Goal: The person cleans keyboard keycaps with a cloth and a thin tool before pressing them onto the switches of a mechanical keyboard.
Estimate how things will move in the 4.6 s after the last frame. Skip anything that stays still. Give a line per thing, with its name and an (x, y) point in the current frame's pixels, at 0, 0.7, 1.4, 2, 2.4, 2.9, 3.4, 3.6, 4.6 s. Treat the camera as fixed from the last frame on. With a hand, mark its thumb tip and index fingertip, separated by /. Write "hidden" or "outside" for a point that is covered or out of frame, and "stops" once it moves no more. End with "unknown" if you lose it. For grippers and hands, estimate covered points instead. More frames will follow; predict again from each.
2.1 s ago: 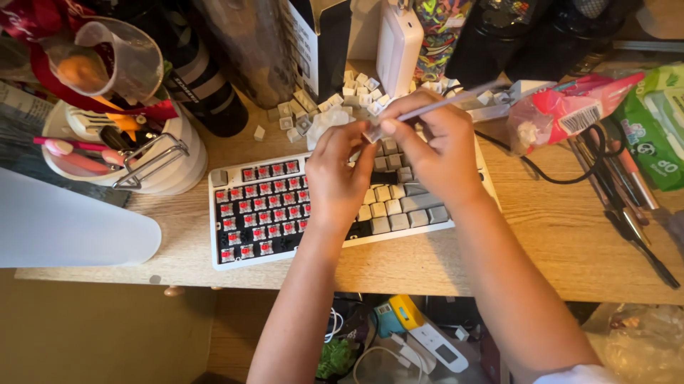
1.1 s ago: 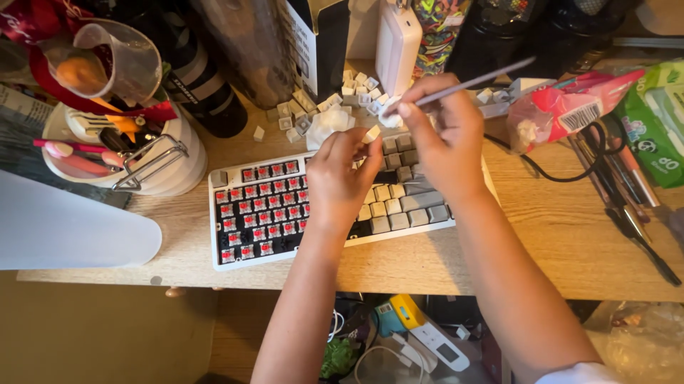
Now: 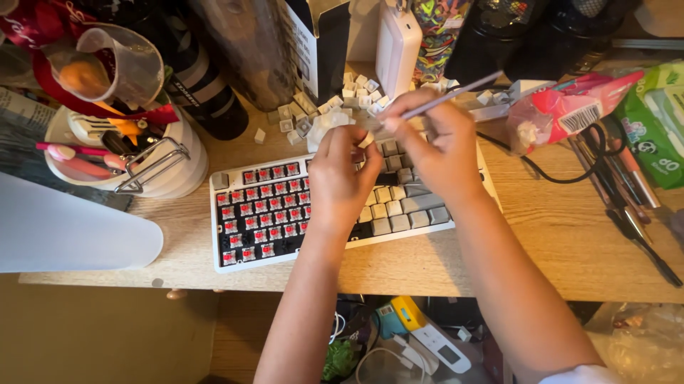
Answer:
small white keycap: (367, 140) (368, 137) (362, 133) (310, 118) (296, 111) hidden hidden hidden (340, 122)
crumpled white wipe: (327, 125) (327, 125) (327, 125) (327, 125) (310, 135) (319, 126) (345, 130) (343, 121) (363, 111)
left hand: (371, 143)/(361, 133) (377, 142)/(366, 120) (369, 138)/(356, 122) (310, 118)/(305, 112) (291, 119)/(289, 102) (327, 126)/(321, 110) (343, 127)/(341, 115) (347, 129)/(344, 113) (329, 121)/(326, 116)
right hand: (387, 120)/(389, 117) (386, 123)/(387, 115) (402, 106)/(401, 100) (400, 161)/(393, 137) (330, 140)/(335, 139) (339, 126)/(338, 111) (350, 114)/(359, 112) (343, 113)/(355, 111) (365, 99)/(369, 86)

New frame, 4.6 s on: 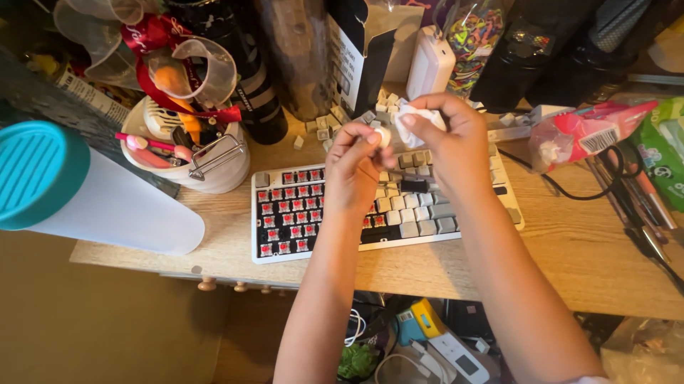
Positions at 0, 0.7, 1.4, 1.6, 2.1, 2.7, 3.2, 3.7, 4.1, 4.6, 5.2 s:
small white keycap: (383, 137) (380, 134) (378, 132) (379, 132) (381, 133) (383, 133) hidden hidden hidden (394, 144) (396, 144)
crumpled white wipe: (417, 125) (407, 137) (415, 117) (382, 136) (381, 137) (417, 116) (401, 139) (408, 137) (412, 139) (442, 122) (415, 132)
left hand: (372, 136)/(370, 131) (389, 143)/(390, 130) (366, 133)/(367, 129) (366, 139)/(367, 132) (360, 138)/(362, 131) (375, 137)/(374, 121) (377, 144)/(380, 132) (406, 151)/(399, 141) (402, 153)/(384, 114) (404, 148)/(384, 124) (401, 150)/(380, 125)
right hand: (408, 118)/(412, 106) (395, 147)/(391, 134) (418, 131)/(424, 106) (386, 154)/(386, 142) (375, 150)/(377, 142) (415, 133)/(418, 98) (398, 155)/(398, 146) (403, 150)/(406, 139) (399, 154)/(405, 142) (430, 123)/(437, 115) (403, 146)/(408, 136)

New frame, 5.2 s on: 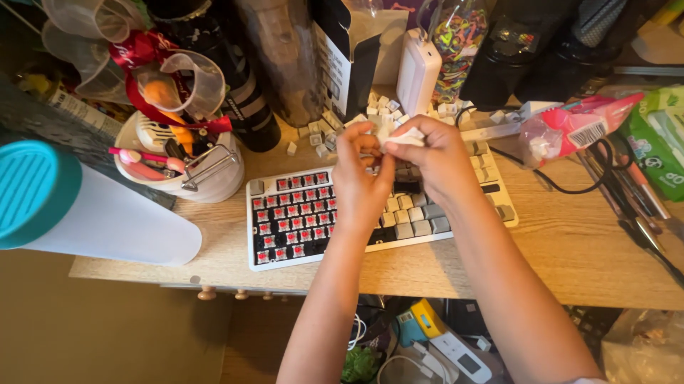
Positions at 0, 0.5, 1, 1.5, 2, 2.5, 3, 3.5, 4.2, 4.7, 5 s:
small white keycap: (384, 145) (385, 145) (385, 143) (385, 140) (387, 142) (388, 143) (390, 144) (397, 143) (390, 144) (368, 134) (377, 137)
crumpled white wipe: (398, 133) (403, 130) (394, 140) (412, 122) (384, 139) (389, 133) (404, 118) (406, 119) (401, 123) (412, 109) (389, 127)
left hand: (389, 151)/(367, 127) (389, 151)/(379, 139) (387, 151)/(366, 131) (389, 150)/(376, 135) (387, 154)/(379, 142) (388, 151)/(383, 143) (392, 150)/(384, 143) (401, 151)/(393, 140) (395, 154)/(387, 135) (354, 136)/(363, 119) (365, 141)/(369, 130)
right hand: (391, 147)/(396, 137) (403, 139)/(403, 118) (387, 153)/(392, 141) (414, 128)/(436, 119) (390, 158)/(389, 148) (393, 151)/(389, 141) (415, 138)/(417, 123) (412, 127)/(415, 119) (408, 133)/(415, 127) (412, 135)/(417, 109) (395, 147)/(394, 138)

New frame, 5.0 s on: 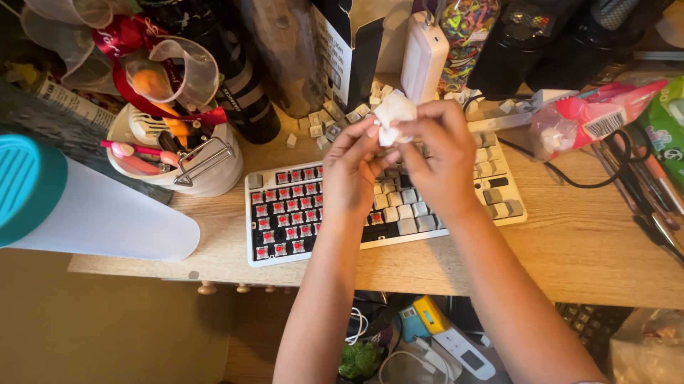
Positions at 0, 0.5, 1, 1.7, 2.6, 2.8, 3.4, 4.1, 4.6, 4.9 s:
small white keycap: (382, 127) (399, 133) (417, 139) hidden hidden hidden (392, 133) (376, 122) (370, 118) (363, 113)
crumpled white wipe: (394, 116) (400, 126) (420, 147) (404, 130) (404, 140) (399, 135) (408, 135) (400, 160) (400, 122) (393, 122)
left hand: (369, 131)/(373, 120) (384, 137)/(386, 138) (409, 150)/(405, 148) (381, 134)/(387, 120) (394, 140)/(394, 127) (386, 136)/(390, 130) (387, 136)/(391, 122) (373, 130)/(372, 111) (360, 125)/(365, 105) (365, 121)/(359, 105)
right hand: (401, 138)/(400, 128) (401, 141)/(411, 138) (426, 142)/(428, 138) (401, 138)/(403, 124) (398, 145)/(410, 146) (400, 150)/(403, 150) (404, 138)/(408, 129) (406, 151)/(404, 143) (417, 128)/(414, 102) (435, 124)/(411, 108)

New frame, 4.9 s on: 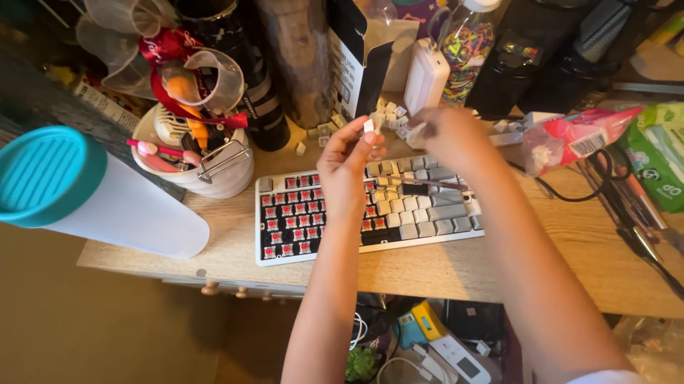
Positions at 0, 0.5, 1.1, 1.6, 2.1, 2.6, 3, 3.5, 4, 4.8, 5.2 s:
small white keycap: (369, 126) (376, 136) (396, 146) (404, 147) (402, 150) (399, 153) (397, 145) hidden hidden (399, 151) (393, 149)
crumpled white wipe: (396, 135) (386, 135) (373, 134) stops
crumpled white wipe: (417, 134) (422, 120) (407, 133) (418, 134) (404, 156) (415, 150) (421, 153) (410, 158) (423, 152) (421, 145) (404, 155)
left hand: (371, 134)/(365, 118) (386, 144)/(375, 122) (402, 154)/(395, 137) (407, 151)/(405, 145) (399, 155)/(390, 154) (402, 156)/(396, 150) (396, 152)/(393, 144) (400, 157)/(393, 147) (405, 157)/(400, 146) (388, 146)/(401, 138) (381, 146)/(396, 141)
right hand: (434, 139)/(412, 124) (423, 123)/(435, 102) (414, 129)/(413, 120) (427, 132)/(424, 117) (392, 159)/(395, 151) (411, 145)/(412, 139) (412, 145)/(415, 141) (397, 155)/(402, 148) (412, 144)/(415, 137) (407, 142)/(412, 139) (399, 153)/(398, 149)

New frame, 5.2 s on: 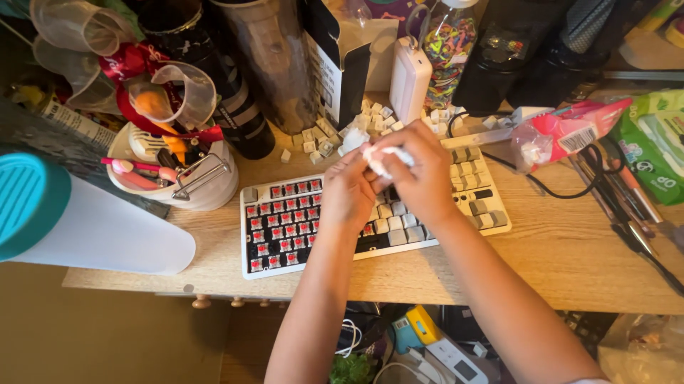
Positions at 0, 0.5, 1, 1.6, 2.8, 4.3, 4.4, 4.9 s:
small white keycap: (376, 152) (369, 150) hidden hidden (366, 178) (363, 151) (359, 152) (358, 153)
thin lilac brush: hidden (417, 185) hidden hidden hidden (399, 118) (391, 124) (398, 121)
crumpled white wipe: (385, 158) (411, 142) (387, 153) (402, 154) (416, 160) (373, 198) stops
left hand: (363, 150)/(378, 143) (351, 144)/(372, 138) (363, 147)/(378, 135) (358, 165)/(360, 150) (371, 185)/(350, 150) (365, 155)/(360, 139) stops
right hand: (380, 157)/(378, 153) (404, 133)/(409, 120) (379, 151)/(384, 144) (388, 145)/(390, 141) (412, 161)/(410, 149) (387, 124)/(384, 119) (380, 135)/(379, 127) (376, 138)/(380, 133)

